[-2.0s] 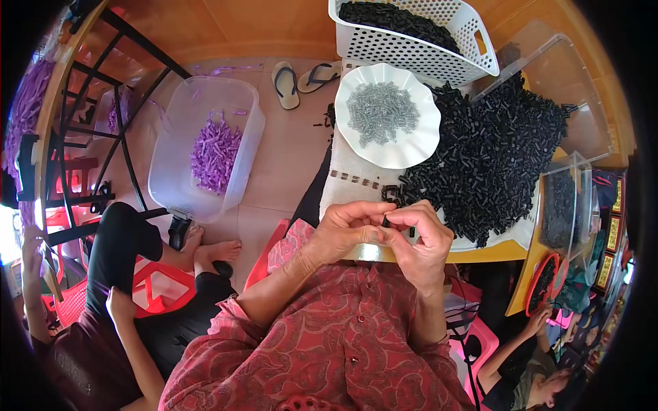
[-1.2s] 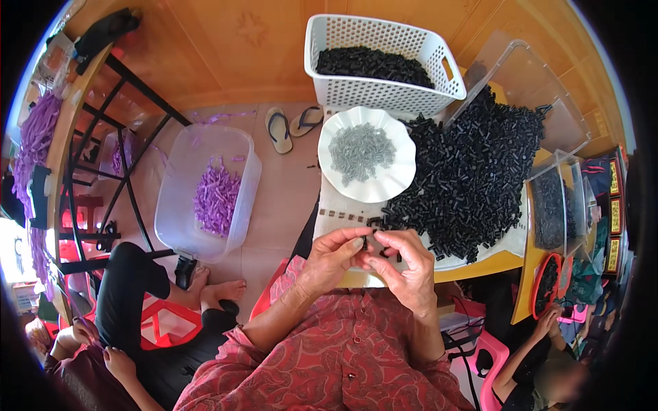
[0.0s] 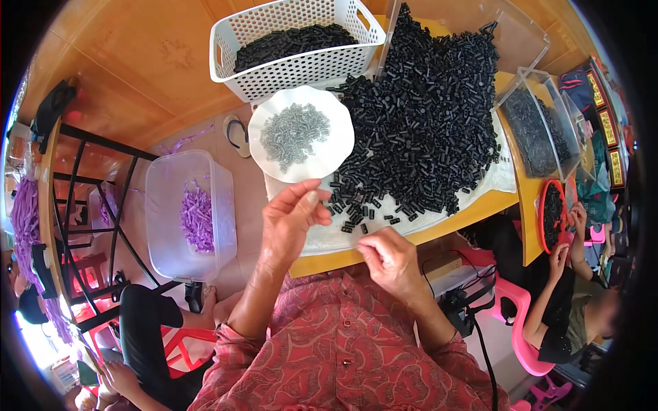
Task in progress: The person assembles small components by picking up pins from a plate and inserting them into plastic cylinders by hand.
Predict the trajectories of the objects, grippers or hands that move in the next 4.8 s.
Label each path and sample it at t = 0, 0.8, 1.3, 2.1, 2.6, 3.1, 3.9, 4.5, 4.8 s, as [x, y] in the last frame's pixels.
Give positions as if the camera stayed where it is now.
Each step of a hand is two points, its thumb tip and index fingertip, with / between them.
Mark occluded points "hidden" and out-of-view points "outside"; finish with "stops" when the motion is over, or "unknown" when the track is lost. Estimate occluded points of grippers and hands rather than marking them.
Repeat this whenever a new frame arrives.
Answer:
black plastic cylinder: hidden hidden hidden [342, 221] [319, 218] [321, 217] [316, 216] [311, 214] [306, 212]
left hand: [310, 193]/[316, 180] [336, 231]/[340, 215] [335, 231]/[340, 216] [336, 231]/[341, 214] [310, 219]/[318, 208] [311, 218]/[320, 207] unknown
right hand: [364, 248]/[365, 245] [395, 216]/[396, 210] [386, 208]/[389, 202] [349, 225]/[351, 220] [344, 192]/[332, 182] [338, 173]/[318, 154] [332, 161]/[321, 152] [324, 158]/[325, 157] [325, 201]/[327, 198]

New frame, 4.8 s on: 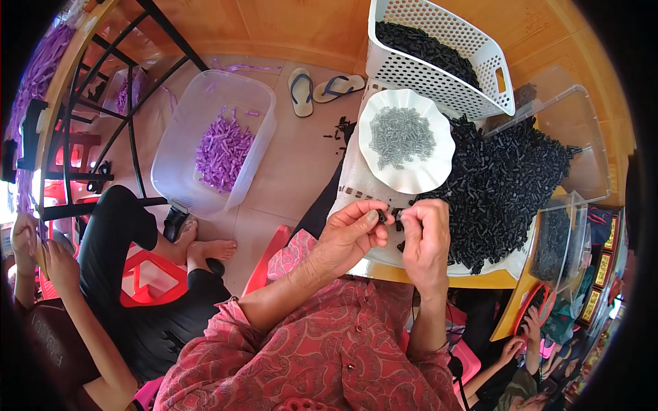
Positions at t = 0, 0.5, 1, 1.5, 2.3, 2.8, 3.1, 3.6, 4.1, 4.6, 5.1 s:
black plastic cylinder: [381, 216] [383, 218] [382, 217] [373, 214] [387, 231] stops
black plastic plunger insert: hidden hidden hidden hidden hidden [417, 253] [409, 238] [401, 236] [396, 235] [394, 235] hidden
left hand: [373, 214]/[386, 206] [372, 215]/[385, 208] [372, 215]/[383, 208] [362, 213]/[375, 207] [377, 227]/[390, 220] [380, 229]/[391, 220] [382, 228]/[394, 219] [380, 225]/[392, 217] stops
right hand: [407, 216]/[412, 216] [394, 226]/[401, 226] [391, 223]/[398, 225] [382, 222]/[392, 224] [431, 258]/[437, 252] [428, 248]/[427, 240] [415, 246]/[416, 235] [407, 242]/[407, 234] [402, 241]/[401, 235] [397, 242]/[401, 236] [393, 244]/[397, 237]

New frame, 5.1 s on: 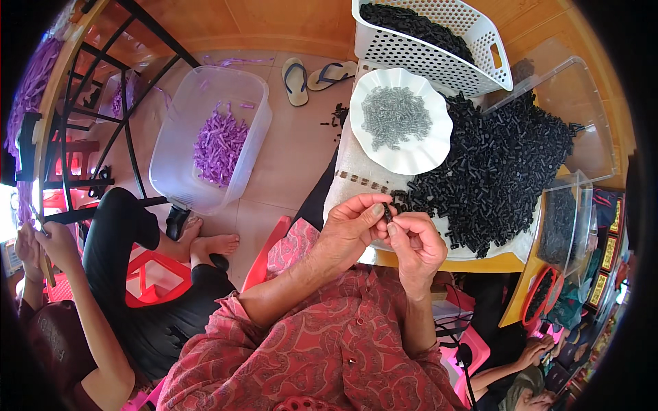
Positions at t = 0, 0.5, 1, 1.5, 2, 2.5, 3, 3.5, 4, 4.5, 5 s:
left hand: [376, 207]/[389, 198] [374, 205]/[386, 198] [373, 202]/[386, 197] [376, 205]/[386, 197] [376, 206]/[386, 198] [375, 205]/[385, 197] [375, 205]/[385, 197] [373, 205]/[384, 196] [376, 208]/[386, 198] [376, 208]/[386, 198] [378, 207]/[385, 185]
right hand: [393, 228]/[396, 221] [392, 226]/[395, 221] [391, 225]/[395, 222] [392, 225]/[396, 220] [389, 225]/[395, 219] [386, 224]/[390, 217] [386, 222]/[392, 216] [385, 224]/[391, 216] [387, 220]/[394, 218] [385, 222]/[395, 219] [380, 225]/[394, 199]

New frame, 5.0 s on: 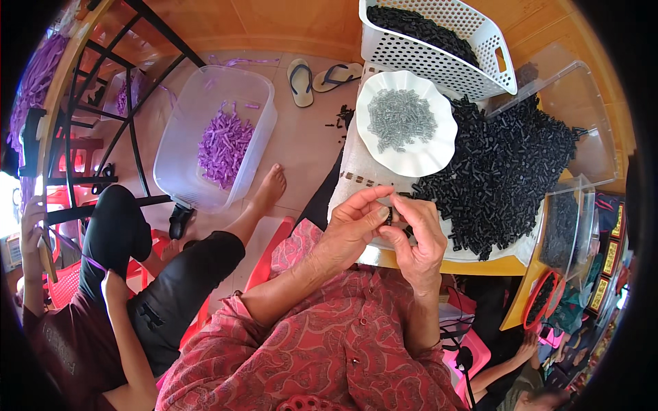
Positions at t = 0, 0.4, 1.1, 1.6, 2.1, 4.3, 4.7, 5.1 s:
left hand: [383, 209]/[390, 187] [390, 229]/[401, 197] [388, 238]/[396, 207] [387, 220]/[399, 198] [379, 211]/[393, 199] [399, 234]/[408, 225] stops
right hand: [385, 227]/[399, 201] [396, 224]/[409, 206] [392, 227]/[407, 215] [394, 228]/[410, 211] [404, 375]/[402, 366] [452, 249]/[457, 247] [453, 246]/[458, 247] [440, 249]/[443, 247]

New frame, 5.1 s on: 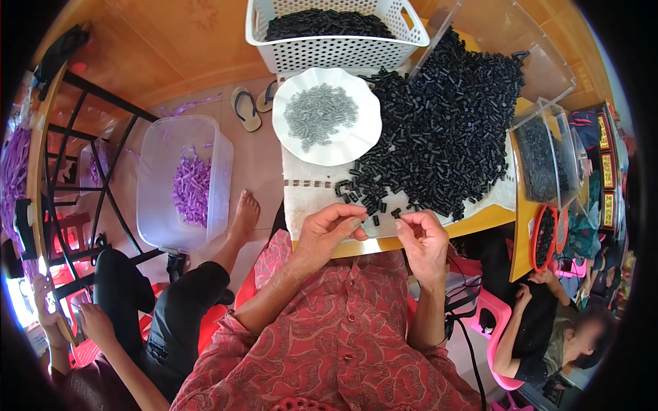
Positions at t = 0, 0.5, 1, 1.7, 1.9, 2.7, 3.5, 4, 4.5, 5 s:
black plastic cylinder: [399, 222] [364, 216] [342, 203] [342, 201] [343, 202] [324, 193] [331, 195] [323, 195] [334, 203] [342, 205]
left hand: [355, 222]/[364, 211] [358, 223]/[365, 210] [335, 207]/[341, 193] [335, 204]/[345, 191] [335, 204]/[345, 192] [314, 198]/[322, 182] [319, 199]/[326, 184] [313, 199]/[321, 187] [322, 203]/[330, 190] [332, 208]/[340, 194]
right hand: [403, 223]/[405, 221] [369, 223]/[374, 221] [373, 172]/[364, 159] [372, 146]/[360, 139] [369, 150]/[359, 142] [370, 161]/[364, 152] [341, 203]/[340, 195] [331, 204]/[335, 197] [417, 217]/[415, 210] [415, 211]/[414, 203]

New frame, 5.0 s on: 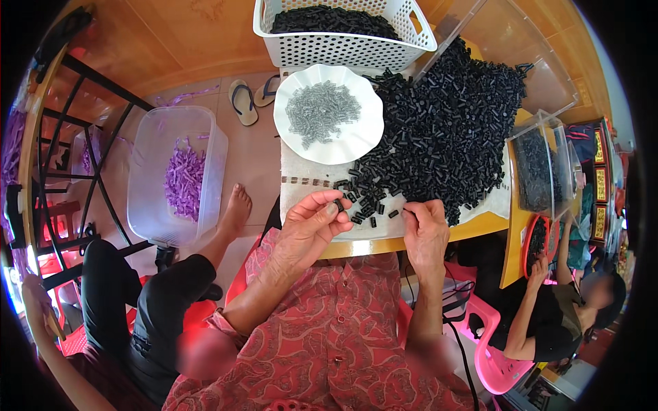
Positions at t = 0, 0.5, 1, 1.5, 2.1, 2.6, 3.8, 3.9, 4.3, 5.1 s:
black plastic plunger insert: hidden [401, 203] [361, 209] [353, 210] [351, 209] [346, 207] hidden hidden hidden hidden
right hand: [411, 215]/[410, 206] [408, 210]/[405, 206] [369, 212]/[368, 199] [359, 217]/[362, 205] [356, 214]/[358, 205] [352, 212]/[353, 205] [343, 213]/[350, 204] [343, 213]/[350, 200] [334, 216]/[337, 192] [338, 215]/[343, 195]

